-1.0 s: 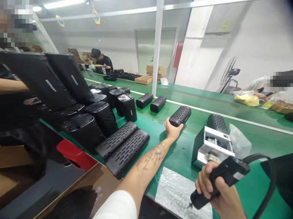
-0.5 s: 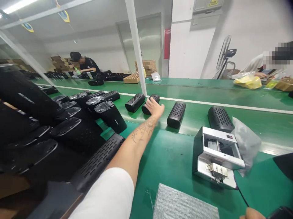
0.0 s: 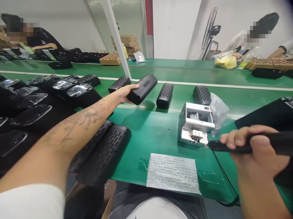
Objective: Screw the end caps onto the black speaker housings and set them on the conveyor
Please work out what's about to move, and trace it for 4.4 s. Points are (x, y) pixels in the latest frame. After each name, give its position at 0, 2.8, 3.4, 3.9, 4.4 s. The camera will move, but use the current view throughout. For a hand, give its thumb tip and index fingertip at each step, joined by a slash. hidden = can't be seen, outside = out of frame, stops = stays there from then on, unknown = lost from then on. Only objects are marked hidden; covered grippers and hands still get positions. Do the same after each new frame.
black perforated speaker housing: (143, 89) (163, 190) (168, 177) stops
black electric screwdriver: (256, 144) hidden hidden (222, 216) outside
left hand: (141, 85)/(139, 91) (153, 190)/(151, 160) (153, 187)/(151, 157) (155, 189)/(150, 159) (156, 188)/(149, 158)

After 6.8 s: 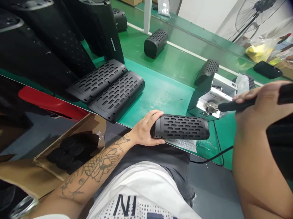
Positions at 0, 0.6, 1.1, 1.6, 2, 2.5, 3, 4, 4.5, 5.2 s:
black perforated speaker housing: (180, 127) (179, 127) (170, 126) (168, 127) (175, 136) (181, 134) (176, 125) (177, 125) (179, 127) (175, 126)
black electric screwdriver: hidden hidden (185, 140) (198, 150) (270, 109) (275, 101) (269, 153) (256, 144) (259, 103) (229, 142)
left hand: (165, 144)/(165, 113) (164, 142)/(165, 113) (165, 143)/(165, 113) (165, 144)/(166, 113) (170, 172)/(163, 146) (179, 150)/(193, 127) (177, 138)/(187, 116) (179, 138)/(187, 115) (172, 139)/(180, 116) (161, 139)/(163, 109)

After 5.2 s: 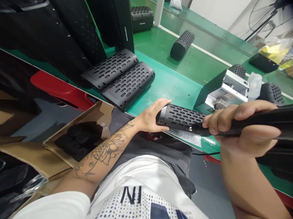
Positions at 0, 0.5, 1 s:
black electric screwdriver: (250, 125) (242, 126) (225, 129)
right hand: (272, 130)/(239, 119) (230, 136)/(233, 127) (224, 138)/(232, 129)

